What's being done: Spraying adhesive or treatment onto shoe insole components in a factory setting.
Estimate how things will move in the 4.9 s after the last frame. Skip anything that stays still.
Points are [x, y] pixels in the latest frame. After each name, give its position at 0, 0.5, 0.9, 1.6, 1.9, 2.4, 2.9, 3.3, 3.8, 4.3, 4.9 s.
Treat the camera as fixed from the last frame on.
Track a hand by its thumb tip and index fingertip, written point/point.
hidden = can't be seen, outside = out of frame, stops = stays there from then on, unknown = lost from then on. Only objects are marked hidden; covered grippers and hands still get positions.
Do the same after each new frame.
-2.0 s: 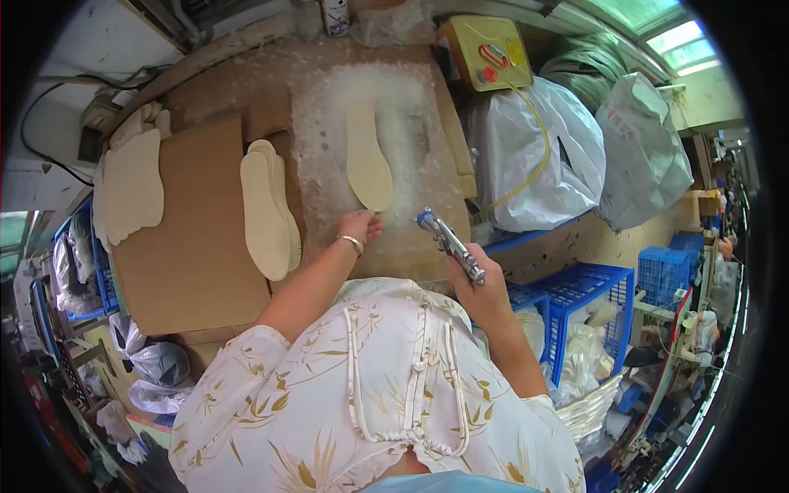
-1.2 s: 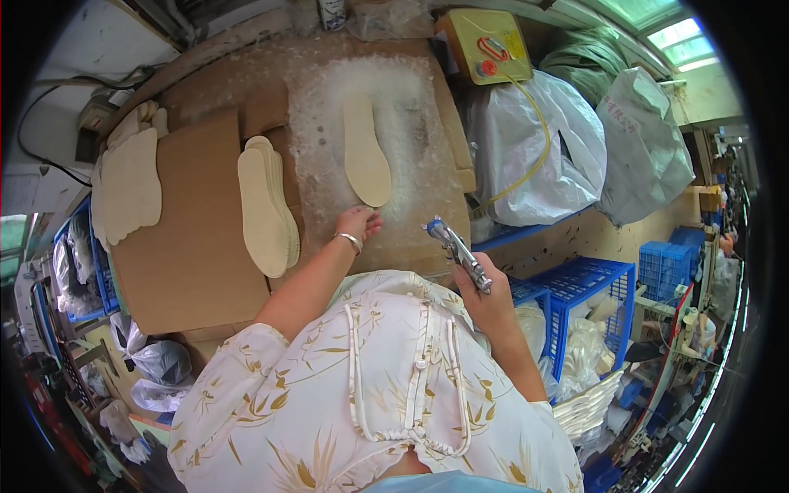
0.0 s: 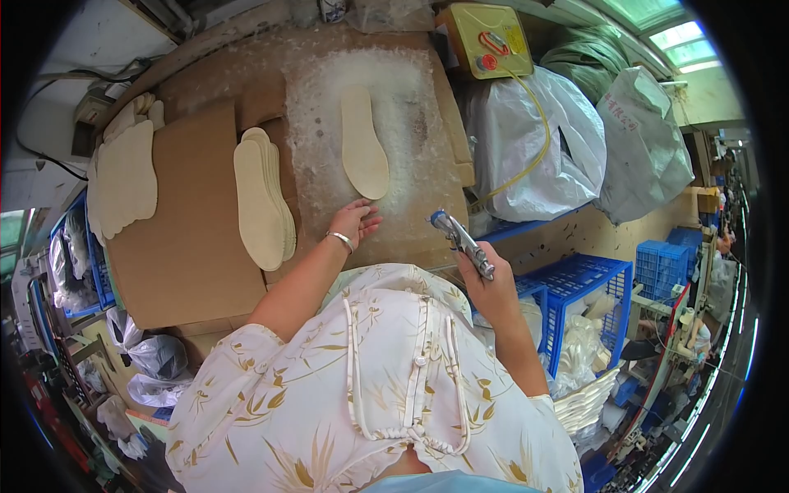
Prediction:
metal spray gun: [462, 242] [451, 239] [464, 205] [457, 210] [432, 206] [429, 213] [429, 219] [426, 217] [439, 223] [453, 223] [479, 221]
cream shoe insole: [362, 144] [362, 145] [364, 146] [234, 115] [156, 143] [157, 168] [149, 169] stops
cream shoe insole: [255, 206] [255, 206] [255, 206] [255, 206] [255, 206] [255, 206] [255, 206] [258, 204] [253, 201] [259, 192] [367, 147]
left hand: [366, 209]/[368, 202] [365, 203]/[366, 199] [362, 196]/[363, 194] [218, 162]/[221, 158] [153, 182]/[153, 180] [156, 212]/[158, 210] [165, 200]/[153, 207] [275, 232]/[241, 222] [268, 235]/[237, 221] [248, 214]/[250, 209] [358, 172]/[358, 173]
right hand: [459, 258]/[466, 255] [452, 258]/[460, 251] [458, 227]/[461, 215] [459, 229]/[452, 230] [432, 221]/[431, 227] [426, 233]/[427, 235] [428, 234]/[429, 239] [424, 233]/[428, 232] [439, 240]/[441, 233] [455, 239]/[455, 233] [474, 240]/[474, 239]

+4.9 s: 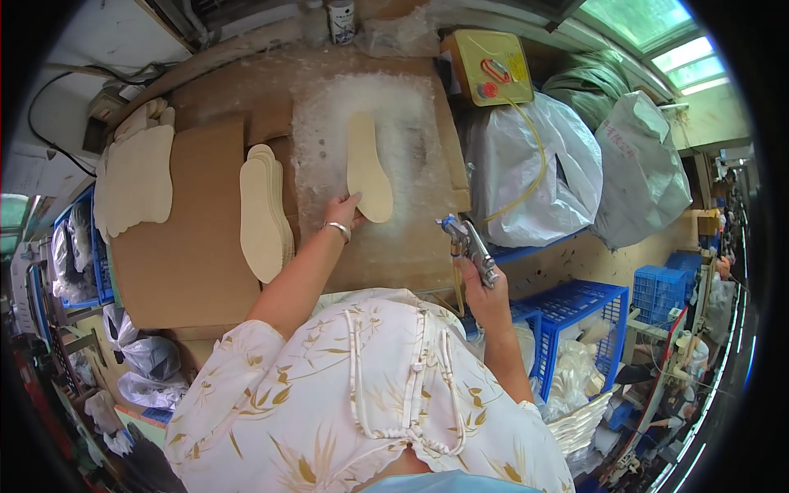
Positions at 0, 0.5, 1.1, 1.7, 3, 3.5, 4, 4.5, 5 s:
metal spray gun: [470, 246] [443, 217] [450, 214] [445, 225] [460, 237] [442, 251] [451, 247] [438, 267] [451, 267]
left hand: [358, 193]/[358, 194] [367, 220]/[369, 222] [368, 220]/[370, 223] unknown
right hand: [464, 264]/[465, 263] [437, 235]/[444, 229] [441, 234]/[448, 229] [440, 243]/[447, 235] [453, 256]/[459, 251] [441, 269]/[447, 262] [445, 267]/[453, 261] [437, 287]/[443, 279] [446, 288]/[455, 281]

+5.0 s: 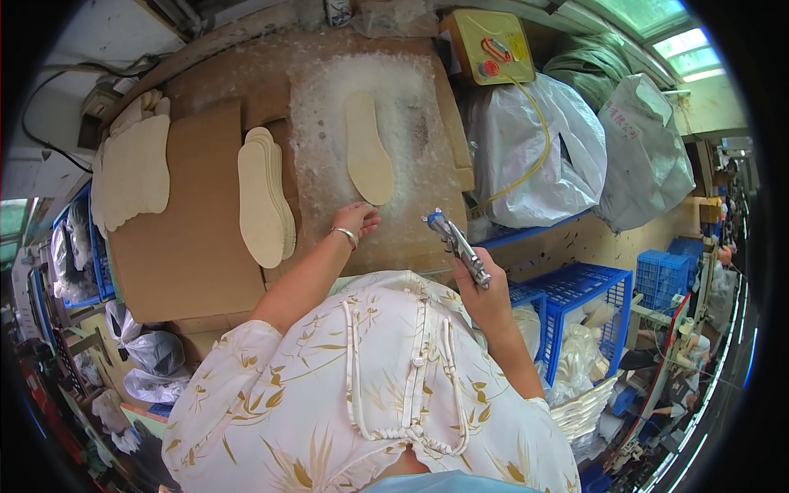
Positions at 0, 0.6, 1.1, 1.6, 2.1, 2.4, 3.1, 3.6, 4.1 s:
metal spray gun: [457, 245] [455, 257] [462, 259] [458, 233] [474, 211] [467, 219] [426, 219] [425, 222] [434, 221]
cream shoe insole: [367, 150] [367, 150] [367, 150] [366, 151] [364, 147] [300, 125] [167, 161] stops
left hand: [368, 206]/[368, 205] [367, 213]/[368, 207] [367, 213]/[369, 206] [369, 207]/[370, 205] [370, 193]/[369, 190] [281, 169]/[284, 163] [166, 208]/[165, 202] [162, 216]/[162, 218] [265, 226]/[245, 215]
right hand: [453, 267]/[462, 259] [451, 277]/[459, 270] [457, 277]/[466, 272] [456, 249]/[463, 246] [471, 237]/[470, 225] [467, 233]/[460, 235] [426, 233]/[425, 237] [424, 237]/[425, 239] [433, 239]/[435, 234]

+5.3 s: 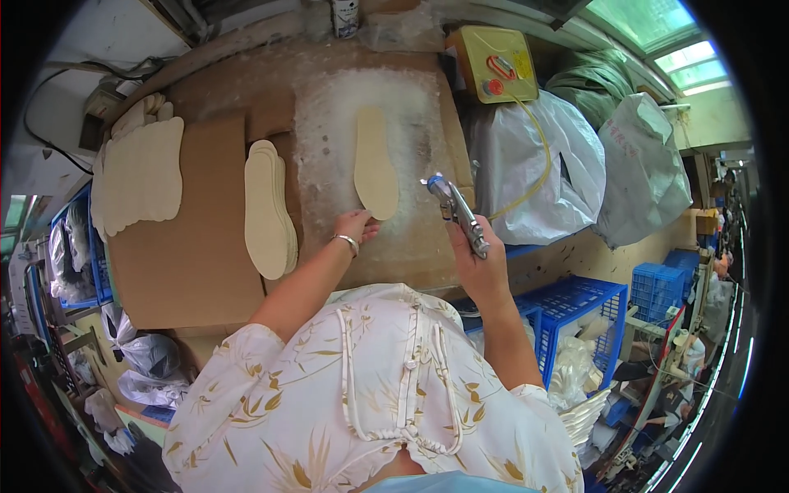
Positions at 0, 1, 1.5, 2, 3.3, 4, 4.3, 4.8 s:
metal spray gun: [457, 212] [453, 220] [463, 221] [452, 244] [447, 266] [444, 278] [450, 278] [444, 281]
left hand: [369, 211]/[371, 214] [370, 211]/[372, 215] [373, 214]/[375, 217] [372, 215]/[374, 217] [371, 217]/[373, 218] [371, 220]/[371, 219] [369, 221]/[370, 219] [368, 231]/[371, 220]
right hand: [448, 231]/[456, 225] [448, 239]/[454, 235] [454, 239]/[462, 236] [449, 262]/[457, 255] [447, 284]/[453, 277] [442, 294]/[451, 289] [446, 295]/[455, 288] [440, 297]/[448, 293]

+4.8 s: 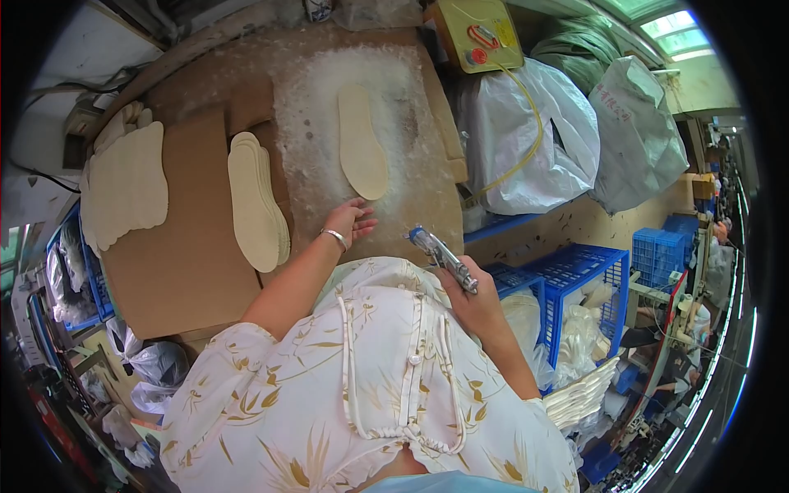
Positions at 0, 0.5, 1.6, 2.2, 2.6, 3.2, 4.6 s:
metal spray gun: [443, 258] [459, 237] [426, 220] [411, 228] [420, 227] [425, 228] [438, 174]
cream shoe insole: [361, 144] [361, 144] [181, 138] [159, 170] stops
cream shoe insole: [250, 208] [250, 208] [250, 208] [250, 208] [250, 208] [255, 206] [355, 140]
left hand: [360, 213]/[362, 201] [362, 205]/[362, 200] [179, 181]/[179, 171] [165, 216]/[163, 215] [201, 207]/[182, 209] [238, 211]/[223, 200] [358, 189]/[360, 192]
right hand: [440, 275]/[447, 270] [455, 254]/[460, 251] [428, 239]/[428, 238] [410, 246]/[413, 239] [422, 248]/[420, 236] [417, 247]/[422, 241] [431, 194]/[437, 189]

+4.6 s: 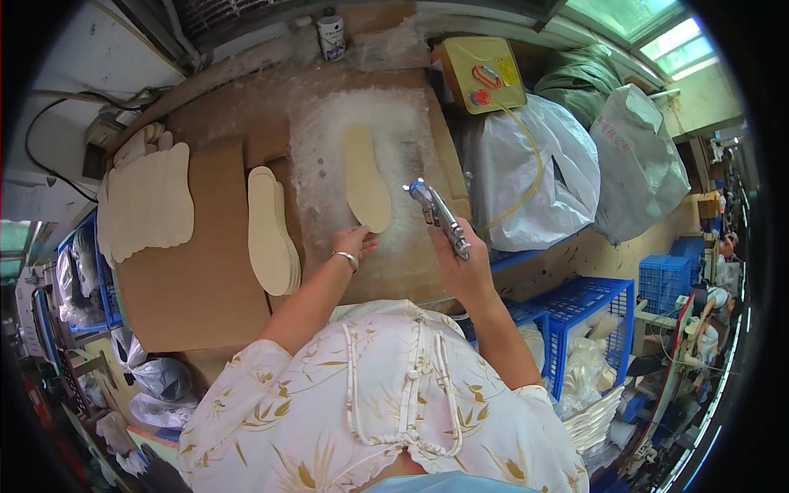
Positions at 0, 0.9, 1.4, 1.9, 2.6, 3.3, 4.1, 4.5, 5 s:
metal spray gun: [439, 216] [446, 225] [444, 225] [442, 232] [443, 244] [443, 258] [453, 266] [450, 274] [448, 283]
right hand: [431, 234]/[438, 229] [441, 242]/[448, 239] [438, 242]/[446, 239] [439, 250]/[445, 245] [441, 262]/[448, 256] [443, 274]/[450, 267] [449, 286]/[456, 279] [447, 293]/[455, 286] [448, 300]/[453, 293]

